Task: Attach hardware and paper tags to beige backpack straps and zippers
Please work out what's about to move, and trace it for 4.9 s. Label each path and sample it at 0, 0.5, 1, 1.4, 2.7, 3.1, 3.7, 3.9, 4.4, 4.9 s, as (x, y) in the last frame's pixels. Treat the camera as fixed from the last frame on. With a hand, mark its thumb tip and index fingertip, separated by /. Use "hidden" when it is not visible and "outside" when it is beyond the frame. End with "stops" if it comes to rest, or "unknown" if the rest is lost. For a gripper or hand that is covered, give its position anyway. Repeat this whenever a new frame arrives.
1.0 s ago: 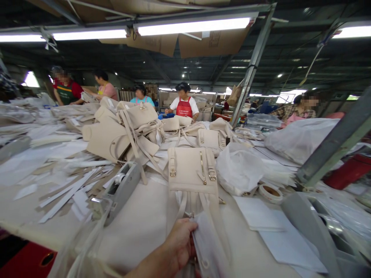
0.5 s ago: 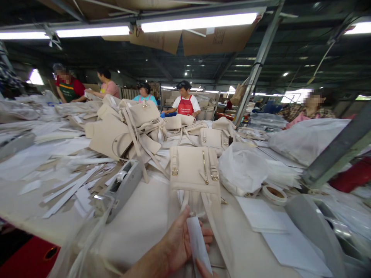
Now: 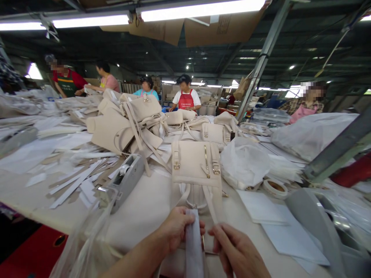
long white paper wrap: (194, 243) (192, 239) (185, 241) (185, 236) hidden hidden (194, 226) (191, 220) (191, 223) (187, 236)
left hand: (200, 219)/(196, 217) (195, 214)/(188, 214) (194, 216)/(192, 221) (194, 218)/(191, 217) unknown
right hand: (208, 229)/(207, 249) (192, 211)/(194, 220) (191, 211)/(195, 217) (192, 213)/(192, 222) outside outside outside (225, 238)/(227, 255) (198, 220)/(201, 226) (199, 226)/(202, 230)

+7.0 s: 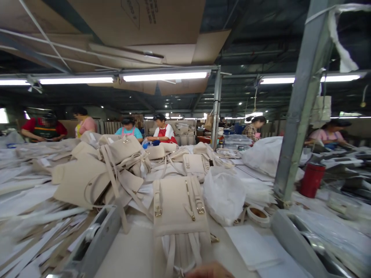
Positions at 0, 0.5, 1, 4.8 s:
beige backpack: (181, 230) (171, 198) (179, 199) (182, 219)

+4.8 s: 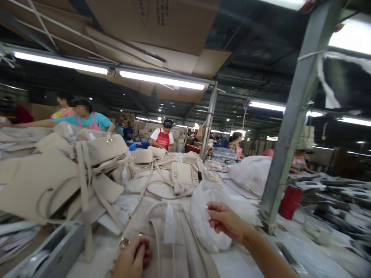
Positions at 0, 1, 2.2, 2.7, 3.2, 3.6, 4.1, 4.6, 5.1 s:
beige backpack: (165, 247) (163, 257) (163, 257) outside outside outside outside stops
small white paper wrap: (207, 207) (159, 262) hidden outside outside outside (139, 254) (140, 260) (139, 257)
left hand: (151, 241)/(150, 247) (158, 257)/(153, 271) (222, 207)/(212, 202) (132, 244)/(133, 259) (145, 241)/(142, 243) (134, 247)/(135, 252) (138, 242)/(137, 238) (137, 247)/(132, 241) (138, 242)/(133, 237)
right hand: (203, 212)/(206, 213) (164, 253)/(165, 262) unknown

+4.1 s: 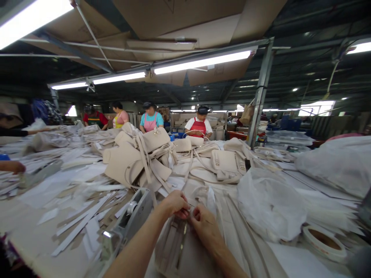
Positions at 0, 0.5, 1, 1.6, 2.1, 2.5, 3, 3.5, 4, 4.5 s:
left hand: (190, 209)/(189, 205) (189, 212)/(185, 207) (190, 209)/(186, 204) (187, 208)/(187, 206) (182, 215)/(186, 219) (182, 214)/(183, 217) (185, 219)/(185, 218) (187, 217)/(189, 222) (192, 211)/(187, 220) (187, 217)/(187, 223)
right hand: (190, 216)/(194, 219) (195, 221)/(194, 212) (196, 219)/(192, 213) (198, 214)/(197, 210) (195, 217)/(196, 215) (194, 221)/(192, 211) (196, 223)/(194, 215) (194, 217)/(196, 208) (192, 217)/(197, 206) (190, 211)/(196, 203)

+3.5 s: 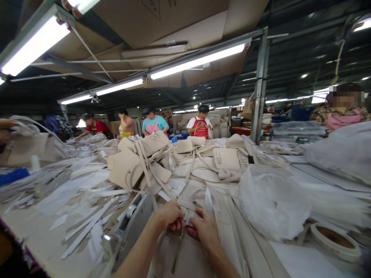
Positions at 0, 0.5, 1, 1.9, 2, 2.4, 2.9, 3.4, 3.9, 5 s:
left hand: (183, 218)/(184, 223) (189, 212)/(183, 221) (184, 218)/(182, 224) unknown
right hand: (190, 218)/(193, 208) (187, 218)/(194, 206) (186, 212)/(193, 204) (189, 217)/(193, 208) (189, 217)/(194, 208) (187, 214)/(188, 208) (188, 218)/(187, 212) (185, 216)/(186, 213) (184, 218)/(186, 214) (187, 215)/(190, 211)

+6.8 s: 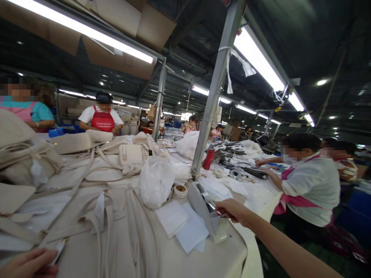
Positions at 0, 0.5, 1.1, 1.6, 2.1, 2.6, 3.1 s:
right hand: (217, 207)/(218, 214) (227, 214)/(231, 215) (85, 237)/(94, 237) (65, 245)/(65, 244) (64, 250)/(61, 247) (67, 255)/(71, 239) (60, 252)/(64, 241)

